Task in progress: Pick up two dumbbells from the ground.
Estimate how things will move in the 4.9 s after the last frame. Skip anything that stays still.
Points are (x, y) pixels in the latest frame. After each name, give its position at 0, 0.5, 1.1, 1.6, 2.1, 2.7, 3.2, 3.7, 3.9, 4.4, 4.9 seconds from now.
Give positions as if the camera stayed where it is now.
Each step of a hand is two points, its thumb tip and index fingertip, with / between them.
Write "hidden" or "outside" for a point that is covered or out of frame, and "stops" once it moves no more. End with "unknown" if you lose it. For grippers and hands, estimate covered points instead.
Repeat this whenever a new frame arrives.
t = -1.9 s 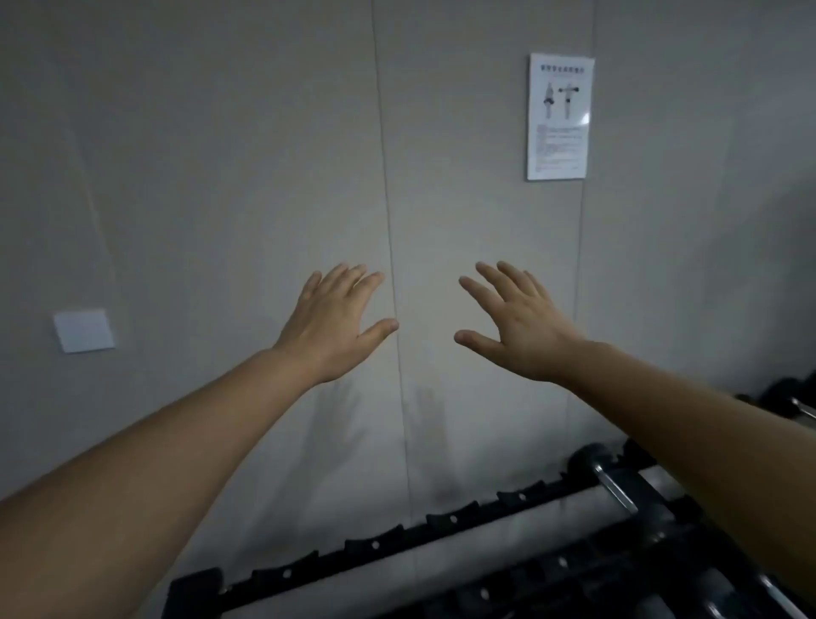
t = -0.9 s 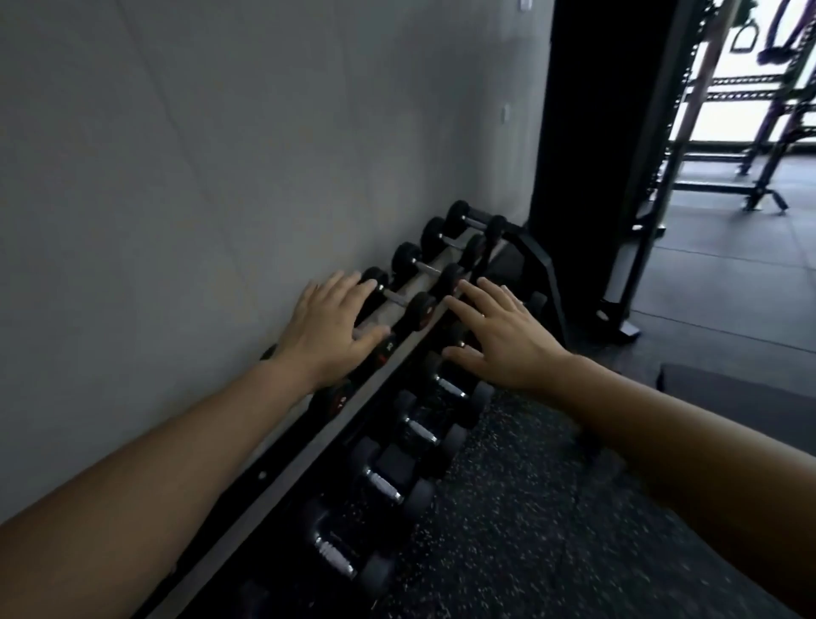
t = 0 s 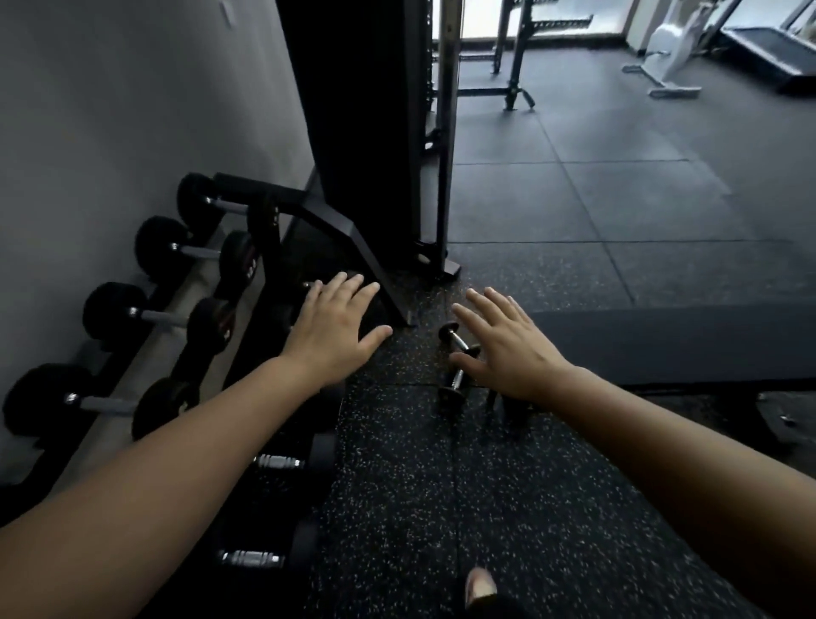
small black dumbbell with chrome handle: (456, 380) (456, 380) (456, 380) (456, 380) (458, 383) (438, 381) (423, 378) (420, 379) (419, 377) (415, 343) (403, 329)
small black dumbbell with chrome handle: (459, 342) (459, 342) (459, 342) (459, 342) (458, 340) (456, 342) (454, 350) (439, 367) (442, 365) (449, 329) (429, 291)
left hand: (387, 324)/(372, 280) (444, 258)/(429, 238) (439, 280)/(428, 274) (451, 348)/(441, 348) (463, 370)/(460, 380) (437, 367)/(438, 376) (423, 364)/(424, 373) (423, 365)/(422, 374) (419, 361)/(421, 373) (414, 327)/(417, 338) (388, 306)/(404, 325)
right hand: (452, 354)/(456, 300) (483, 274)/(482, 248) (460, 286)/(462, 272) (453, 334)/(455, 328) (458, 344)/(455, 339) (452, 344)/(450, 332) (443, 347)/(449, 348) (426, 360)/(431, 360) (429, 357)/(436, 358) (434, 324)/(439, 324) (411, 292)/(417, 293)

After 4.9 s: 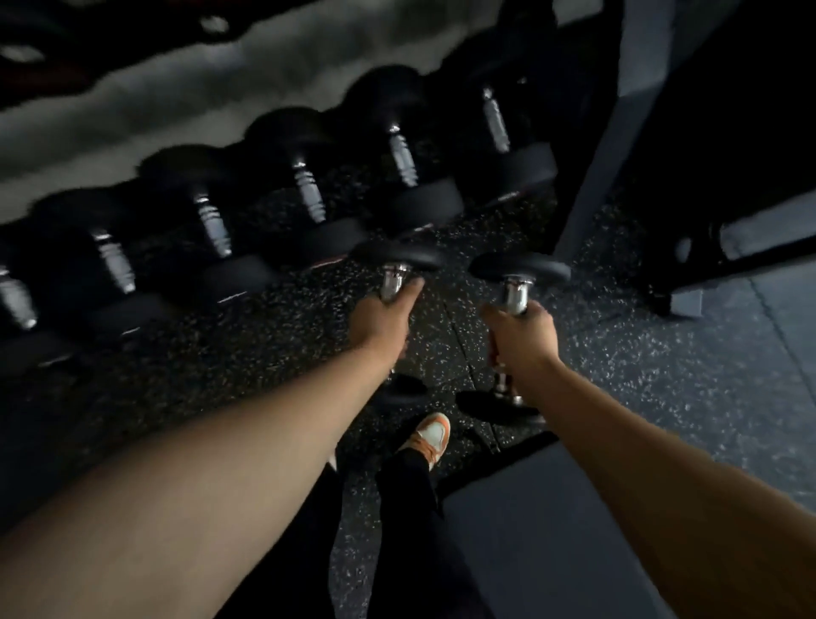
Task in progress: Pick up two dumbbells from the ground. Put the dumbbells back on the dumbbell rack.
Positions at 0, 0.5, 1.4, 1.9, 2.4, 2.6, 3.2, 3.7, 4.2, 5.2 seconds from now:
small black dumbbell with chrome handle: (389, 325) outside outside outside outside outside outside outside outside outside
small black dumbbell with chrome handle: (510, 338) (66, 440) outside outside outside outside outside outside outside outside
left hand: (420, 275)/(406, 322) outside outside outside outside outside outside outside outside outside
right hand: (482, 306)/(493, 316) (38, 400)/(87, 402) outside outside outside outside outside outside outside outside

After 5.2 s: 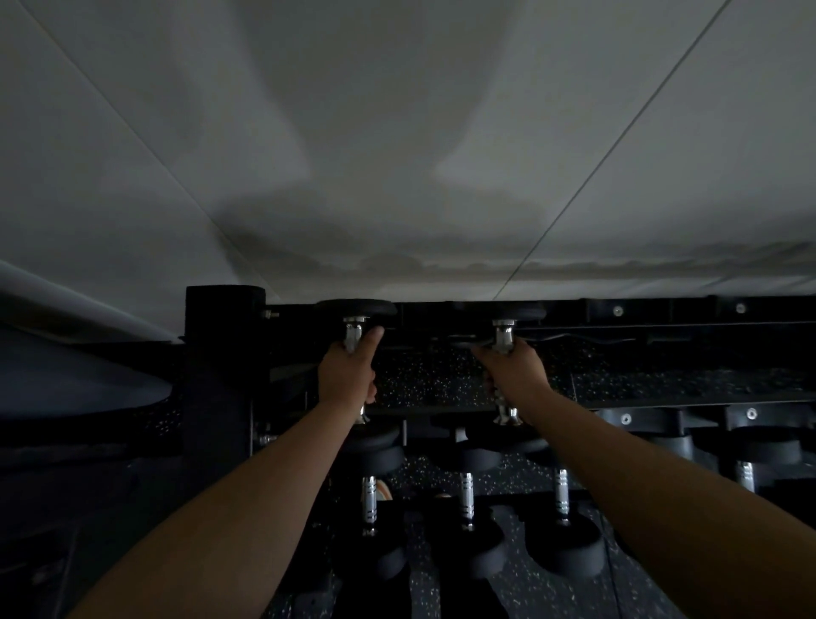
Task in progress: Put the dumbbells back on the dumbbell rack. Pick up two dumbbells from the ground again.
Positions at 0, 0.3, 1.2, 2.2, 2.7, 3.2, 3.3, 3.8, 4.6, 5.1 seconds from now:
thicker black dumbbell with chrome handle: (199, 571) (199, 571) (199, 571) (199, 571) (199, 571) (208, 566) (213, 562) (216, 560) (230, 589) (235, 597)
left hand: (378, 328)/(366, 351) (386, 337)/(351, 346) outside outside outside (208, 605)/(206, 606) (206, 605)/(206, 607) (200, 616)/outside outside outside
right hand: (474, 345)/(487, 356) (469, 349)/(497, 349) (283, 547)/(319, 475) outside (209, 613)/(213, 594) (187, 573)/(203, 559) (189, 570)/(204, 555) (188, 573)/(204, 553) (212, 598)/(218, 593) (215, 607)/(225, 603)

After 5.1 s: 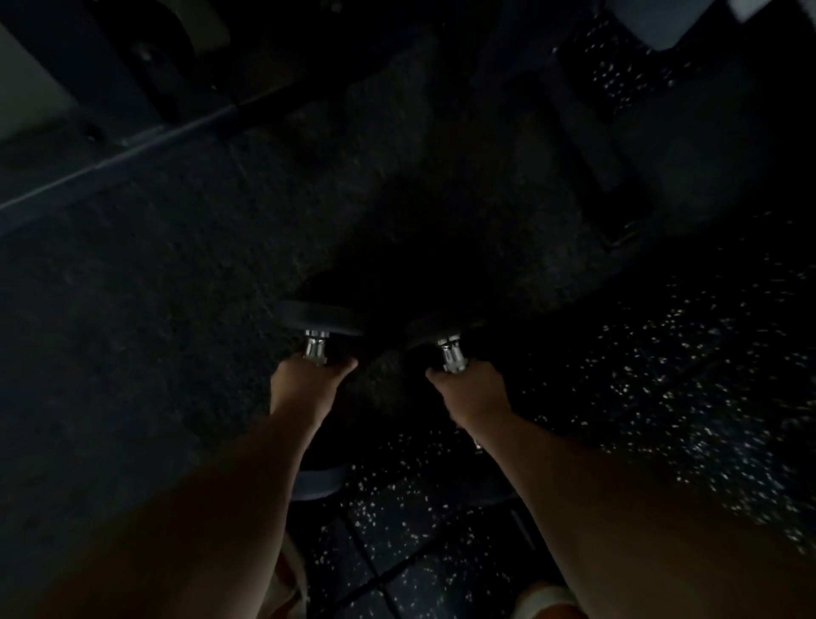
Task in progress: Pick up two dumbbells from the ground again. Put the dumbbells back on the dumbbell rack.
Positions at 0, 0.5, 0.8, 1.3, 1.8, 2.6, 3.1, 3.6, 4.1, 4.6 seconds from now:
thicker black dumbbell with chrome handle: (310, 398) outside hidden hidden hidden hidden hidden hidden hidden hidden
thicker black dumbbell with chrome handle: (465, 398) outside hidden hidden hidden hidden hidden hidden hidden hidden
left hand: (360, 356)/(326, 381) (434, 523)/(396, 545) unknown
right hand: (422, 368)/(441, 382) (545, 528)/(581, 556) unknown

